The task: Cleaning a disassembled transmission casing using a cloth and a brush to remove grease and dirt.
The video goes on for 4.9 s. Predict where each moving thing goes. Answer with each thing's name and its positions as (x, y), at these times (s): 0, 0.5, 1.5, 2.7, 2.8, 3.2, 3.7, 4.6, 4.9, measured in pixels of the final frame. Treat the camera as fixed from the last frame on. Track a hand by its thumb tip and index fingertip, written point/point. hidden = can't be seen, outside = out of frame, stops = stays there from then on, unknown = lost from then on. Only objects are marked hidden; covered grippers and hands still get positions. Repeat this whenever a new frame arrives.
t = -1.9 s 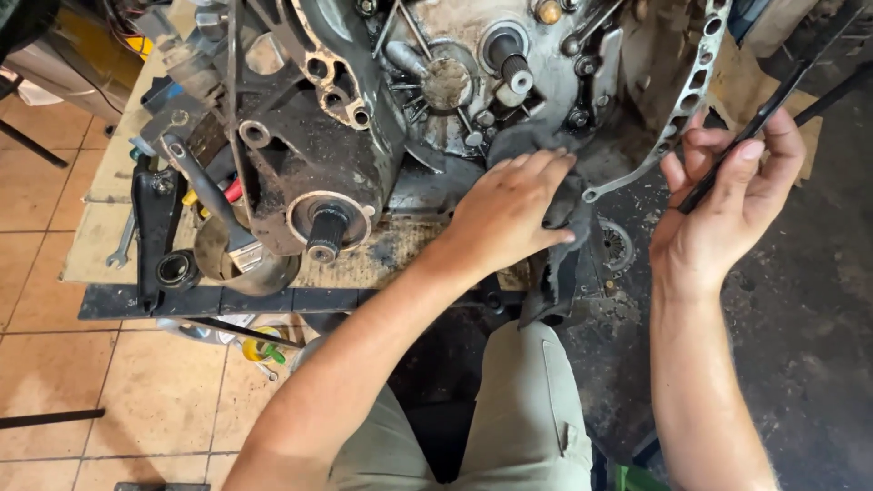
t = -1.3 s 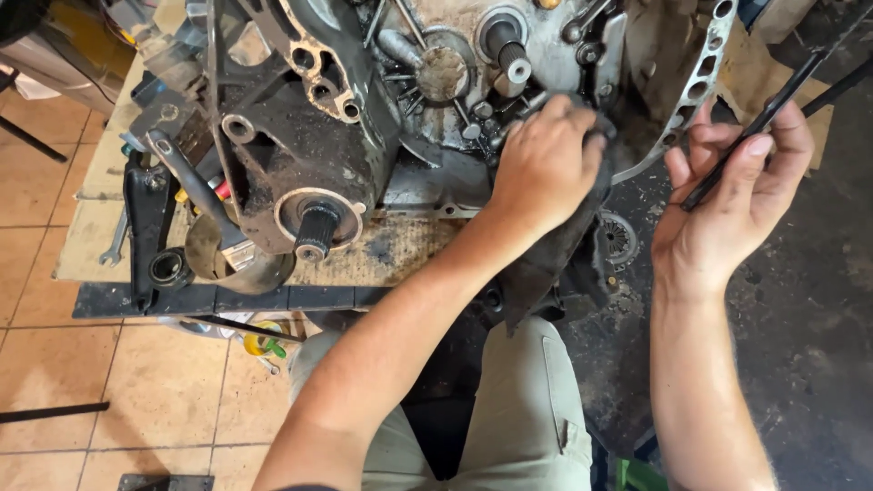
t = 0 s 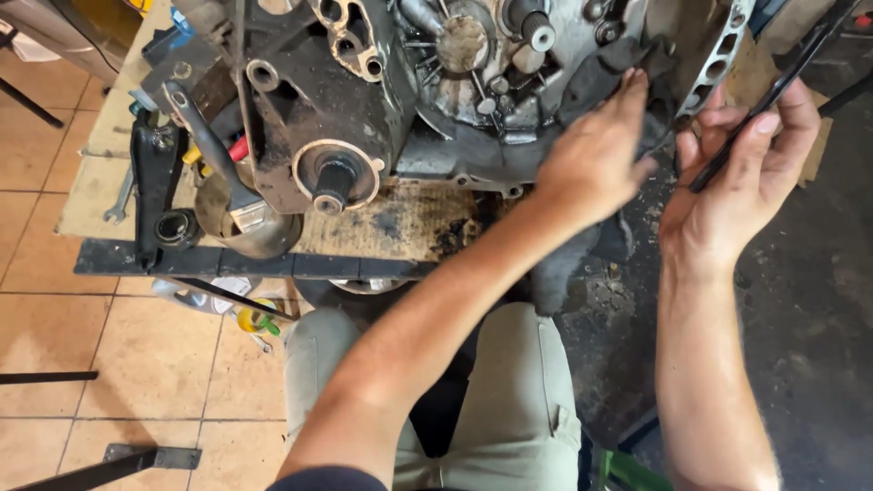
dark grey cloth: (593, 136) (551, 139) (481, 153) (501, 158) (505, 158) (507, 160) (502, 156) (508, 143) (512, 145)
thin black scrub brush: (777, 93) (816, 76) (637, 95) (626, 98) (642, 112) (652, 87) (630, 105) hidden hidden
left hand: (652, 167)/(643, 75) (557, 178)/(597, 152) (508, 185)/(516, 182) (520, 218)/(521, 179) (518, 216)/(524, 176) (508, 210)/(519, 179) (513, 209)/(520, 178) (518, 215)/(517, 176) (524, 220)/(523, 175)
right hand: (768, 121)/(784, 92) (801, 117)/(764, 129) (647, 124)/(644, 91) (653, 138)/(631, 90) (682, 147)/(650, 104) (678, 133)/(661, 81) (671, 143)/(641, 98) (770, 9)/(730, 12) (762, 33)/(696, 41)

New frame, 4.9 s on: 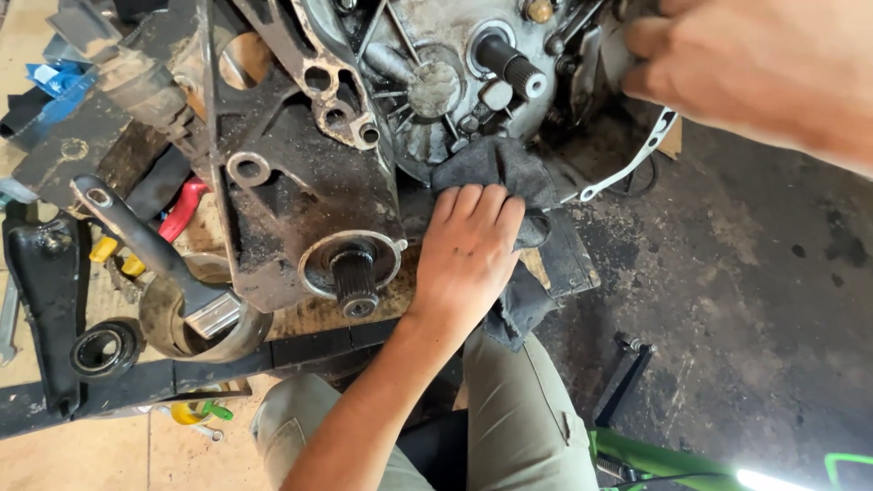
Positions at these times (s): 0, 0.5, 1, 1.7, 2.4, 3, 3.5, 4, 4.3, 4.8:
dark grey cloth: (516, 191) (554, 210) (490, 223) (475, 212) stops
thin black scrub brush: hidden (670, 85) (620, 198) (489, 286) (261, 440) (299, 425) (306, 426) (321, 412) (319, 404) (315, 393)
round metal can: (205, 310) (205, 310) (205, 310) (205, 310) (234, 380) (286, 428) (289, 429) (282, 416) (264, 404) (248, 379)
paintbrush with dark handle: (153, 252) (153, 252) (153, 252) (153, 252) (164, 332) (240, 371) (236, 383) (237, 351) (212, 337) (185, 318)
left hand: (520, 255)/(515, 212) (548, 184)/(569, 166) (530, 220)/(505, 157) (489, 351)/(479, 342) (297, 374)/(139, 390) (334, 415)/(210, 453) (304, 418)/(218, 452) (328, 401)/(207, 435) (321, 381)/(170, 419) (307, 360)/(148, 382)
right hand: (720, 63)/(658, 71) (730, 91)/(700, 68) (640, 238)/(632, 202) (253, 323)/(220, 325) (339, 436)/(285, 429) (383, 428)/(308, 423) (387, 450)/(326, 443) (417, 402)/(328, 407) (390, 399)/(332, 401) (362, 389)/(317, 375)

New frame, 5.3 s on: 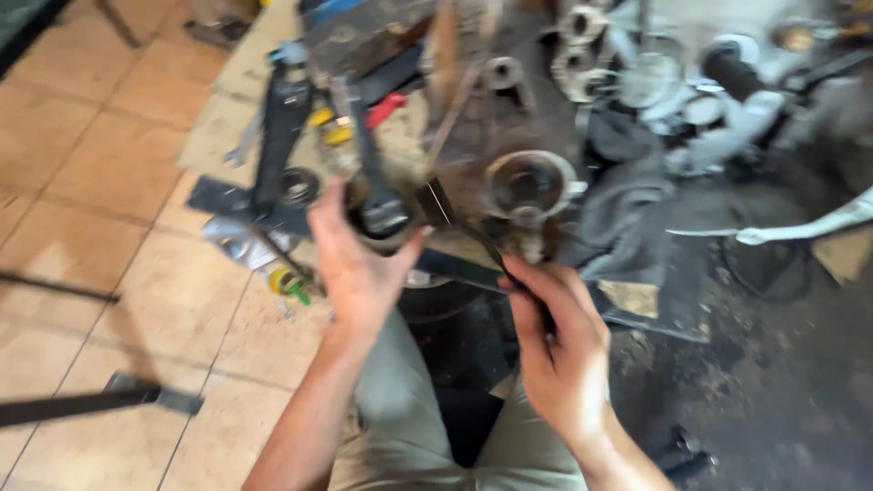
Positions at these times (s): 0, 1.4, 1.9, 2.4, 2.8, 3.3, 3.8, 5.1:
thin black scrub brush: (488, 248) (772, 190) (805, 181) (792, 169) (799, 154) (797, 177) (832, 194) (848, 192)
round metal can: (382, 218) (368, 182) stops
paintbrush with dark handle: (367, 157) (343, 128) stops
left hand: (425, 228)/(336, 181) (553, 270)/(540, 243) (552, 272)/(538, 248) (553, 268)/(538, 245) (553, 267)/(537, 245) (554, 268)/(539, 238) (554, 271)/(538, 242) (552, 272)/(536, 245)
right hand: (521, 295)/(509, 260) (820, 248)/(785, 197) (867, 238)/(801, 182) outside/(809, 182) (870, 181)/(868, 214) (857, 201)/(843, 204) (867, 232)/(851, 212) outside/(865, 199)

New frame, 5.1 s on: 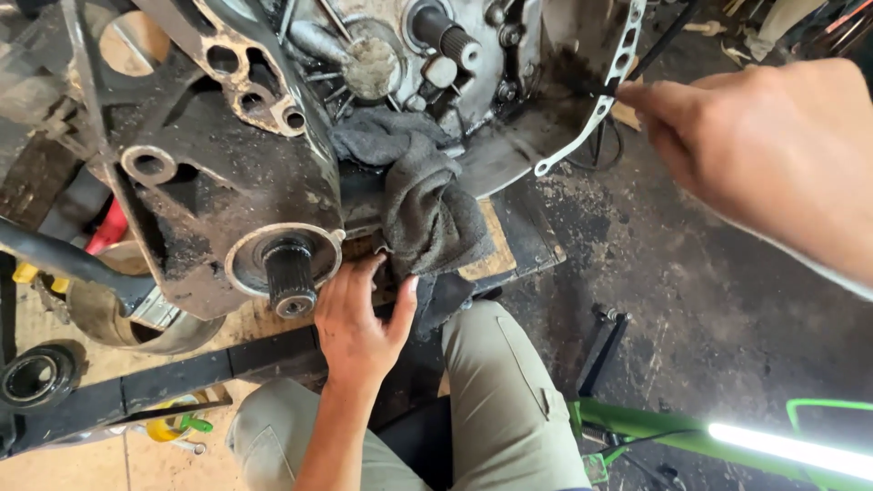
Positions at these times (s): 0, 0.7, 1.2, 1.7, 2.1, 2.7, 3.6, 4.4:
thin black scrub brush: (607, 90) (592, 105) (550, 106) (548, 100) (543, 106) (544, 100) (549, 98) (570, 90)
right hand: (646, 106)/(622, 90) (652, 116)/(607, 104) (580, 120)/(559, 106) (571, 110)/(546, 103) (571, 114)/(543, 105) (568, 107)/(541, 100) (573, 107)/(547, 98) (599, 95)/(574, 94)

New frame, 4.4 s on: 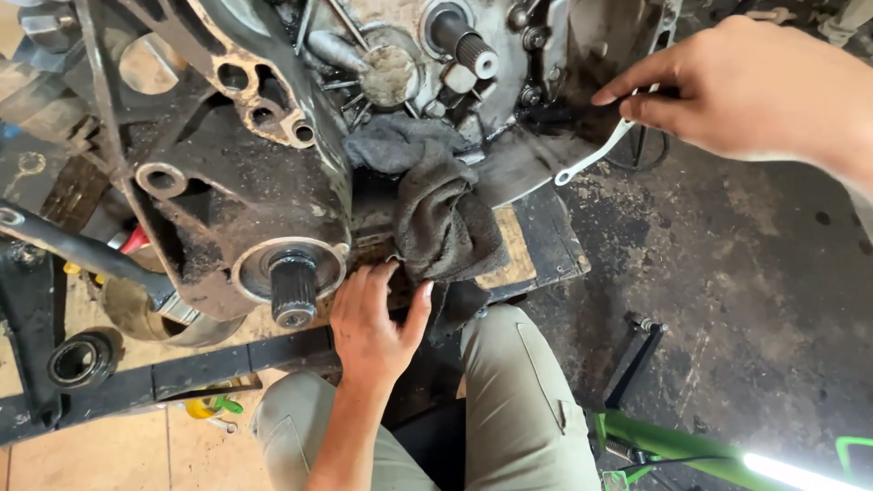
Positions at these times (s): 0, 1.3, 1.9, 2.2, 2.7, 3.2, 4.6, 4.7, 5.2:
dark grey cloth: (436, 202) (436, 202) (436, 202) (436, 202) (436, 202) (436, 202) (436, 202) (436, 202) (451, 225)
thin black scrub brush: (600, 104) (611, 96) (607, 87) (558, 117) (569, 109) (555, 118) (576, 108) (555, 117) (614, 119)
left hand: (426, 283)/(397, 268) (425, 282)/(396, 266) (428, 282)/(396, 268) (429, 280)/(396, 266) (426, 282)/(395, 267) (428, 284)/(396, 268) (426, 279)/(396, 263) (424, 282)/(394, 266) (443, 301)/(446, 299)
right hand: (631, 109)/(605, 107) (628, 106)/(607, 102) (653, 103)/(611, 73) (606, 130)/(563, 114) (615, 113)/(585, 102) (588, 132)/(567, 114) (618, 102)/(591, 100) (577, 130)/(561, 119) (654, 138)/(612, 117)

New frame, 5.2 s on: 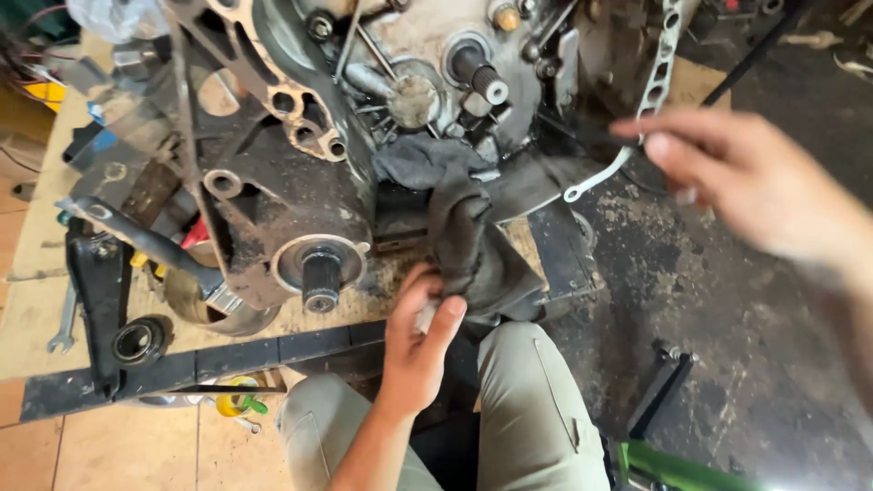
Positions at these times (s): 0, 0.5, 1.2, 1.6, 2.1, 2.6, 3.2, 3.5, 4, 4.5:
dark grey cloth: (467, 229) (476, 219) (483, 219) (535, 217) (517, 136) (534, 132) (557, 119) (533, 150) (582, 98) (555, 129)
thin black scrub brush: (621, 136) (535, 254) (568, 236) (617, 229) (674, 221) (694, 98) (700, 86) (696, 91) (706, 65) (695, 92)
left hand: (457, 298)/(461, 298) (472, 237)/(465, 211) (469, 230)/(463, 216) (533, 225)/(516, 217) (586, 163)/(559, 155) (615, 158)/(588, 103) (670, 120)/(629, 42) (574, 200)/(598, 146) (678, 124)/(656, 47) (648, 162)/(616, 90)
right hand: (656, 154)/(620, 134) (563, 268)/(536, 241) (608, 273)/(581, 241) (597, 280)/(570, 249) (695, 259)/(674, 226) (640, 138)/(644, 110) (658, 139)/(619, 115) (656, 130)/(631, 138) (674, 136)/(626, 97) (683, 140)/(644, 130)

